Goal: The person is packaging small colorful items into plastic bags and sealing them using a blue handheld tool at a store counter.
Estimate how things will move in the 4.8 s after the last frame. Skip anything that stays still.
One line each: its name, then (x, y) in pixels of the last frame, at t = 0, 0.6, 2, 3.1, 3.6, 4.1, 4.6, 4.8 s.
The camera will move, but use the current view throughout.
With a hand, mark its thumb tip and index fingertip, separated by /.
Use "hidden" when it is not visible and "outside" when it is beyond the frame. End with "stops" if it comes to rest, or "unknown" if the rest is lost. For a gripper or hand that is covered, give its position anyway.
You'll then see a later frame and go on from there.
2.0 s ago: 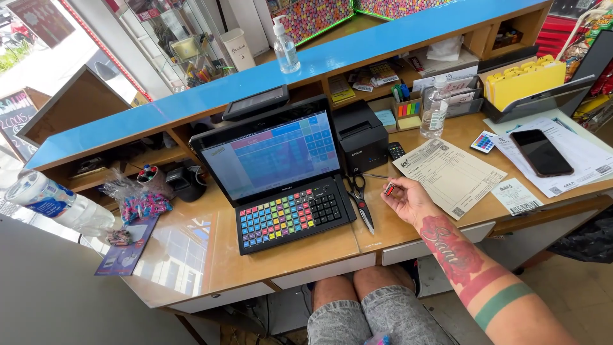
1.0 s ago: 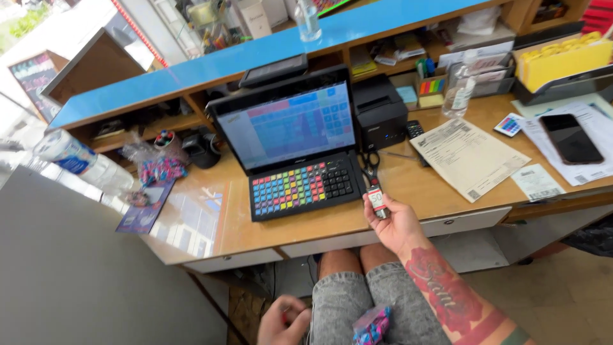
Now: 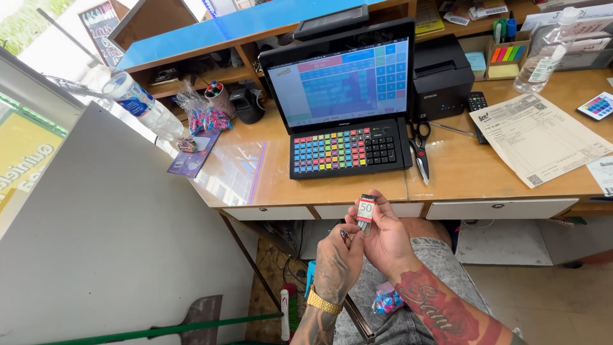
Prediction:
small red and white staple box: (366, 209) (368, 208) (459, 142) stops
blue stapler: (314, 278) (318, 277) (339, 293) (332, 260) (333, 288) (334, 312) (352, 339) (355, 341)
silver strip of staples: (363, 226) (363, 223) (360, 225) (366, 272) hidden hidden hidden hidden
left hand: (360, 233)/(358, 234) (360, 231)/(356, 235) (347, 232)/(352, 241) (334, 261)/(335, 255) unknown
right hand: (374, 207)/(370, 193) (377, 207)/(375, 194) (445, 169)/(463, 155) (358, 270)/(351, 274) unknown

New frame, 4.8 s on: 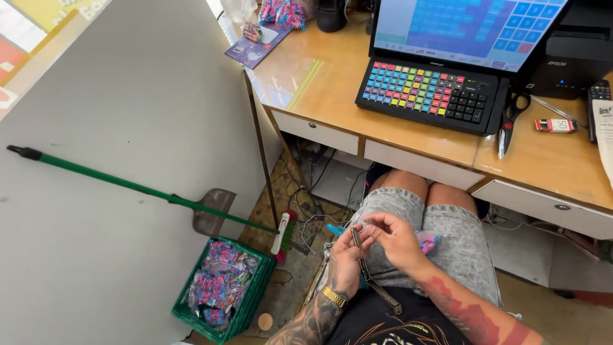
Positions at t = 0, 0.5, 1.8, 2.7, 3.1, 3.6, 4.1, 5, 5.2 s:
blue stapler: (363, 268) (365, 271) (366, 273) (367, 277) (369, 278) (370, 278) (370, 275) (351, 238) (351, 237)
left hand: (363, 254)/(362, 225) (367, 250)/(368, 224) (367, 252)/(370, 229) (368, 260)/(367, 222) (368, 259)/(365, 222) (368, 257)/(366, 223) (369, 244)/(376, 241) stops
right hand: (367, 227)/(363, 219) (363, 233)/(358, 229) (367, 232)/(359, 229) (365, 243)/(358, 233) (365, 245)/(359, 235) (370, 243)/(361, 234) (368, 234)/(359, 227) (371, 238)/(361, 235) (370, 238)/(361, 235)

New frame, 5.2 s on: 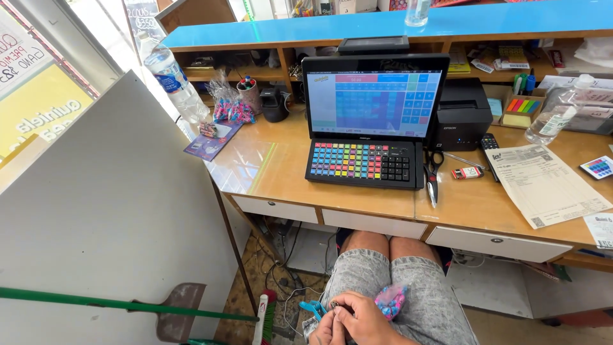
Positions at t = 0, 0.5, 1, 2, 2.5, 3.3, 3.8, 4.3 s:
blue stapler: (321, 310) (320, 308) (323, 312) (333, 324) (342, 321) (379, 290) (376, 299) (372, 309)
left hand: (338, 314)/(344, 309) (337, 310)/(346, 306) (342, 313)/(348, 307) (316, 301)/(321, 290) (336, 294)/(342, 279) (322, 299)/(314, 284) (316, 324)/(309, 304) (351, 322)/(354, 300)
right hand: (338, 308)/(330, 306) (338, 304)/(335, 304) (340, 304)/(338, 309) (349, 335)/(335, 301) (337, 323)/(320, 303) (392, 282)/(375, 274) unknown

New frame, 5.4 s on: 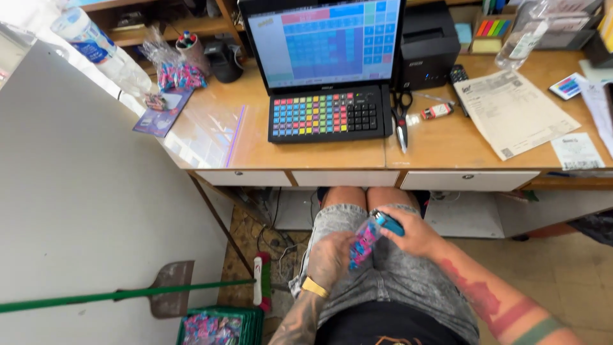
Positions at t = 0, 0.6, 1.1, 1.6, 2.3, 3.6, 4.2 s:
blue stapler: (388, 223) (368, 225) (374, 224) (351, 225) (346, 234) (358, 248) (374, 243)
clear bag of pink and blue candies: (363, 244) (340, 246) (342, 245) (343, 247) (340, 251) (337, 264) (246, 296)
left hand: (352, 238)/(356, 237) (318, 236)/(319, 231) (320, 231)/(323, 230) (325, 230)/(327, 230) (324, 232)/(327, 229) (345, 282)/(335, 246) (247, 296)/(249, 288)
right hand: (381, 231)/(377, 209) (364, 234)/(357, 218) (366, 235)/(359, 217) (368, 226)/(346, 212) (365, 231)/(351, 220) (350, 254)/(348, 248) (368, 259)/(364, 247)

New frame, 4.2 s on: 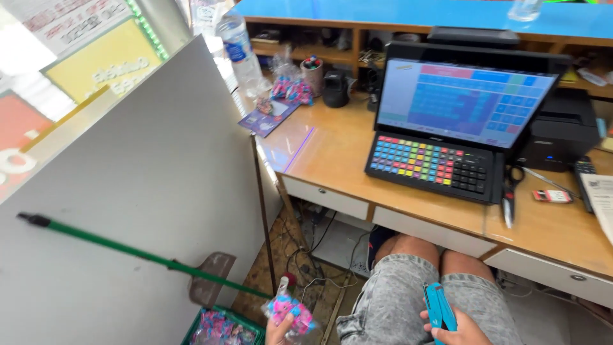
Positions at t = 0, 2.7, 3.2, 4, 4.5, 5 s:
blue stapler: (440, 309) (575, 218) stops
clear bag with a few pink and green candies: (264, 105) hidden hidden (412, 327) (419, 317) (411, 317)

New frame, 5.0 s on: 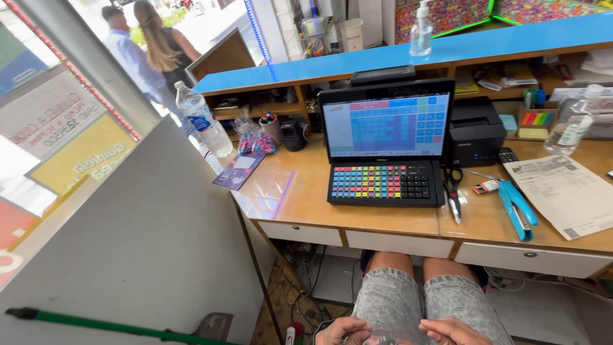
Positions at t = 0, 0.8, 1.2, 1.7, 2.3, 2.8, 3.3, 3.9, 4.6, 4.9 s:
clear bag with a few pink and green candies: (395, 337) (392, 339) (387, 341) (393, 332) (380, 316) (382, 320) (383, 324) (388, 334) (383, 338) (398, 338)
left hand: (367, 325)/(365, 322) (366, 328)/(359, 321) (355, 328)/(350, 326) (372, 328)/(382, 329) (357, 308)/(350, 300) (358, 319)/(350, 306) (367, 333)/(362, 309) (366, 337)/(362, 332) (355, 326)/(349, 311) (383, 343)/(376, 340)
right hand: (438, 342)/(421, 319) (427, 336)/(422, 323) (425, 329)/(414, 325) (417, 316)/(414, 296) (400, 301)/(398, 294) (401, 308)/(414, 308) (410, 327)/(401, 300) (415, 327)/(411, 324) (410, 341)/(403, 327) (412, 336)/(406, 333)

